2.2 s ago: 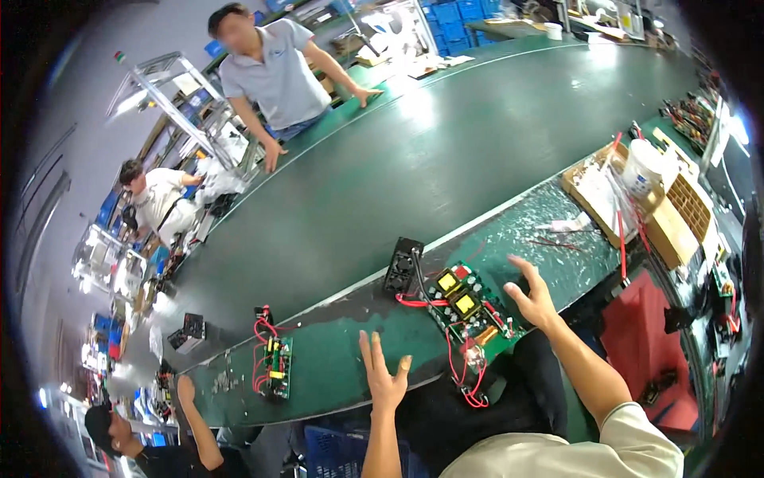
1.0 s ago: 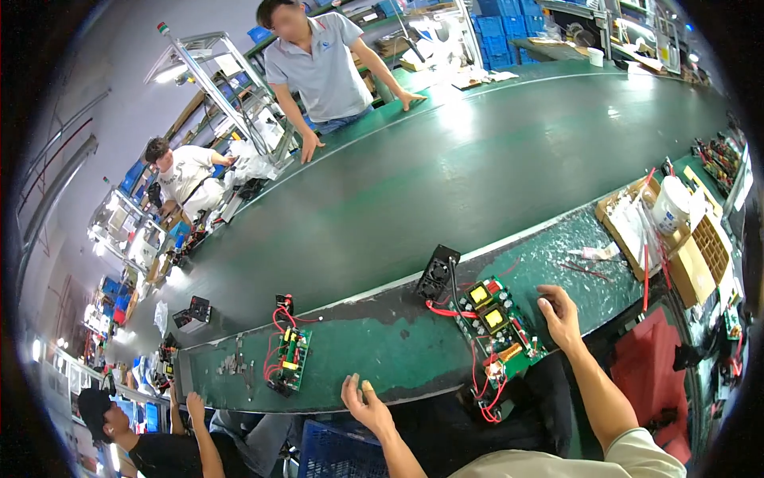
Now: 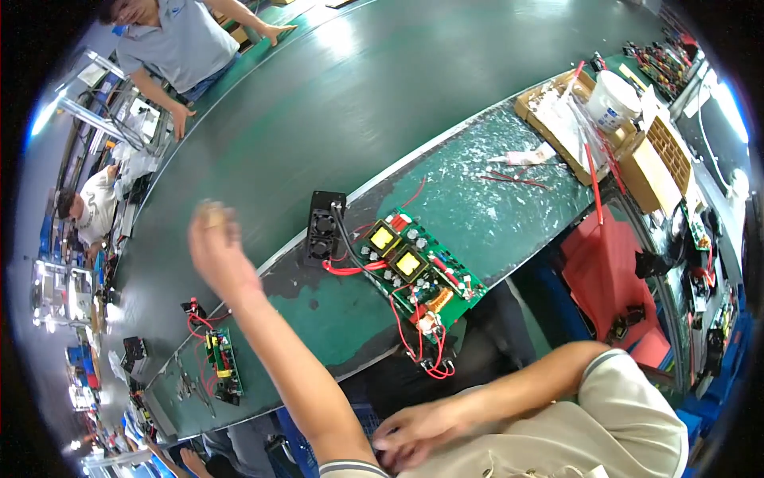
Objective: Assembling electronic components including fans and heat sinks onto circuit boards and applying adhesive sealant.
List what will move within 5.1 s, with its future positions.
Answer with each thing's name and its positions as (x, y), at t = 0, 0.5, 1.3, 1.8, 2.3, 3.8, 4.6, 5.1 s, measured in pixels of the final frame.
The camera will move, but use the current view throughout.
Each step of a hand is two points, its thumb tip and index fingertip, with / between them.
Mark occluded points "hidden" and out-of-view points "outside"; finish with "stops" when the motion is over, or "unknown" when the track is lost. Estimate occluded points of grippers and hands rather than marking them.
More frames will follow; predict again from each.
green circuit board with wired black fan panel: (406, 269) (406, 268) (411, 266) (414, 265) (398, 276) (403, 273) (412, 272) (359, 300)
left hand: (218, 216)/(210, 204) (333, 246)/(310, 228) (314, 282)/(296, 273) (336, 235)/(324, 217) (324, 252)/(307, 232) (304, 266)/(280, 244) (325, 258)/(299, 234) (258, 262)/(235, 242)
right hand: (377, 436)/(369, 445) (435, 182)/(419, 168) (459, 197)/(464, 192) (373, 224)/(367, 215) (353, 221)/(347, 210) (355, 217)/(353, 212) (385, 225)/(386, 226) (376, 246)/(357, 252)

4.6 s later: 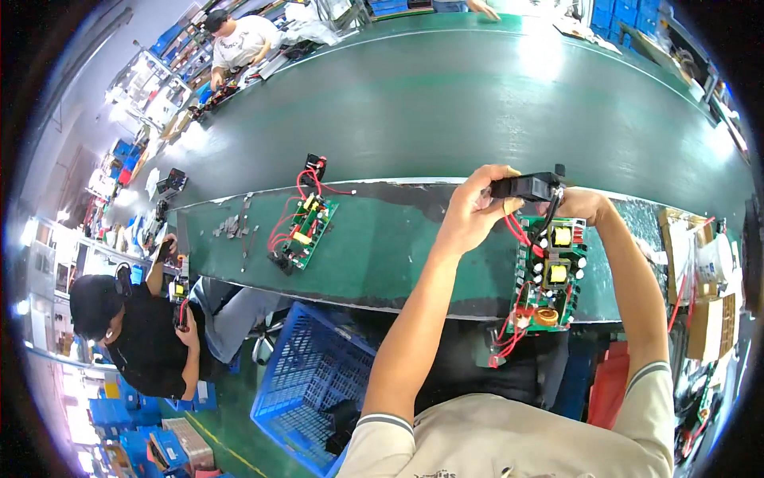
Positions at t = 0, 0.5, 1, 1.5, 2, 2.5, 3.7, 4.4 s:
green circuit board with wired black fan panel: (554, 265) (524, 253) (515, 234) (504, 222) (499, 232) (499, 232) (499, 232) (508, 238)
left hand: (518, 205)/(514, 174) (458, 166)/(447, 138) (442, 151)/(436, 132) (458, 164)/(449, 150) (428, 224)/(422, 214) (374, 253)/(371, 242) (436, 209)/(430, 195) (449, 175)/(452, 167)
right hand: (543, 221)/(540, 223) (535, 229)/(514, 224) (540, 184)/(532, 187) (563, 192)/(556, 192) (564, 256)/(560, 260) (548, 257)/(547, 261) (552, 262)/(551, 263) (491, 206)/(490, 184)

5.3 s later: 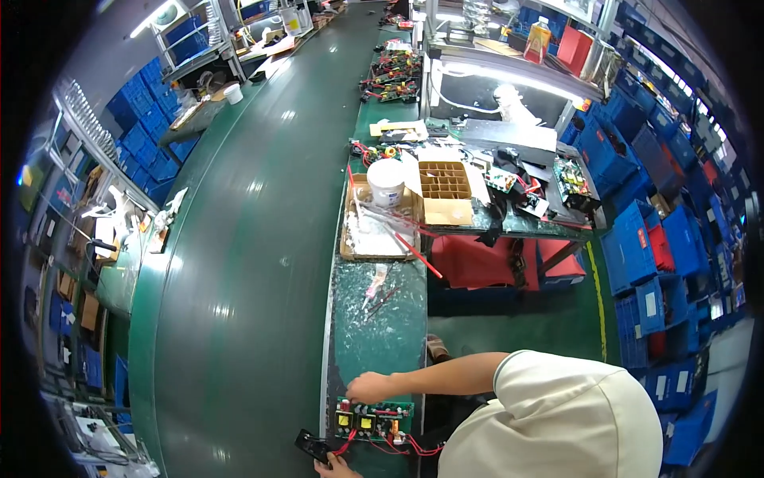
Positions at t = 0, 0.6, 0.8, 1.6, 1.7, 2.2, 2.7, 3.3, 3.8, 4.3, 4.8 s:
green circuit board with wired black fan panel: (368, 423) (371, 417) (371, 417) (371, 417) (371, 417) (371, 417) (374, 411) (377, 407) (373, 415) stops
left hand: (327, 453)/(313, 459) (375, 450)/(363, 455) (378, 439)/(378, 447) (393, 440)/(392, 446) (393, 455)/(389, 460) (425, 451)/(425, 447) (443, 425)/(447, 419) (358, 434)/(334, 451) (334, 437)/(320, 436) (332, 445)/(329, 443) (346, 447)/(337, 448)
right hand: (356, 404)/(357, 400) (391, 311)/(377, 307) (393, 124)/(399, 127) (412, 126)/(413, 122) (395, 132)/(394, 128) (459, 400)/(448, 392) (462, 422)/(435, 408) (451, 398)/(428, 396) (455, 408)/(431, 402) (452, 413)/(432, 404) (437, 403)/(424, 394)

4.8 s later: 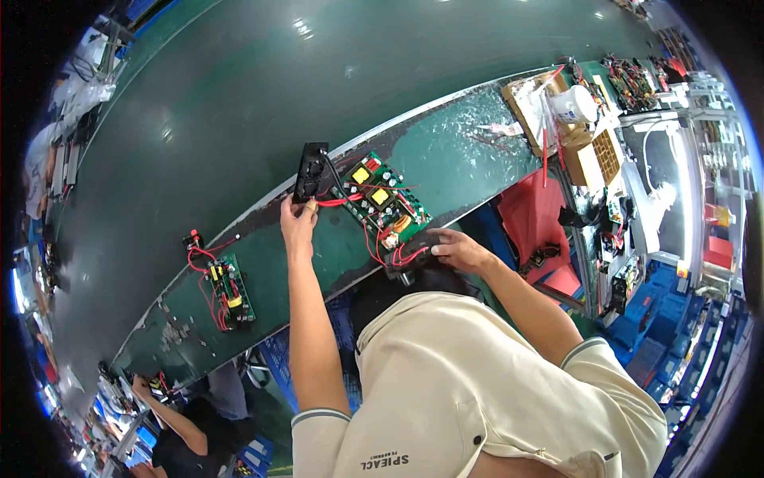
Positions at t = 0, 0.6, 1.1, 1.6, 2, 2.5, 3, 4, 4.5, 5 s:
green circuit board with wired black fan panel: (382, 200) (364, 196) (363, 197) (381, 208) (410, 211) (433, 191) (439, 146) (419, 146) (463, 147) (411, 156)
left hand: (311, 201)/(300, 194) (300, 180)/(304, 182) (303, 176)/(304, 174) (331, 189)/(324, 185) (344, 200)/(341, 204) (351, 204)/(349, 201) (368, 206)/(380, 194) (295, 201)/(305, 183) (344, 171)/(364, 159) (290, 179)/(304, 162)
right hand: (433, 253)/(422, 236) (396, 214)/(406, 217) (394, 211)/(400, 221) (410, 222)/(419, 233) (453, 214)/(438, 219) (481, 189)/(467, 196) (498, 156)/(481, 157) (499, 141)/(466, 145) (531, 155)/(506, 160) (494, 164)/(477, 167)

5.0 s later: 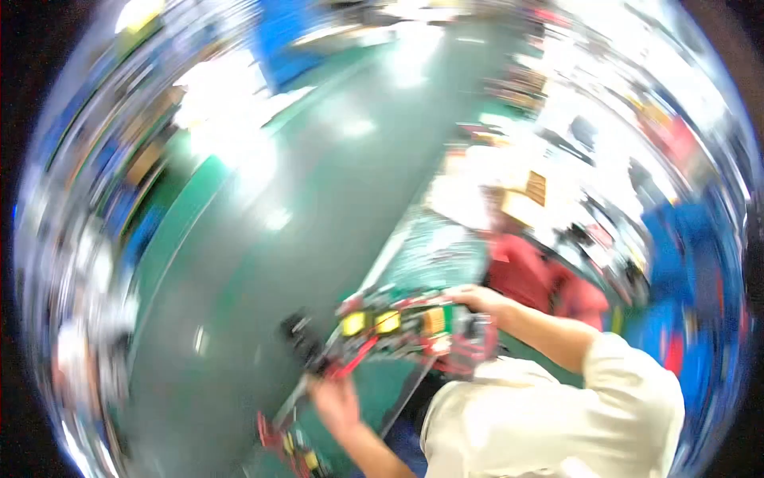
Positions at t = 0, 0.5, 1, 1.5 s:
green circuit board with wired black fan panel: (392, 323) (605, 246) (598, 185) (584, 177)
left hand: (322, 365)/(327, 350) (552, 204)/(554, 204) (558, 170)/(558, 170) (540, 169)/(540, 168)
right hand: (454, 293)/(444, 300) (633, 274)/(621, 270) (623, 193)/(619, 192) (604, 176)/(599, 177)

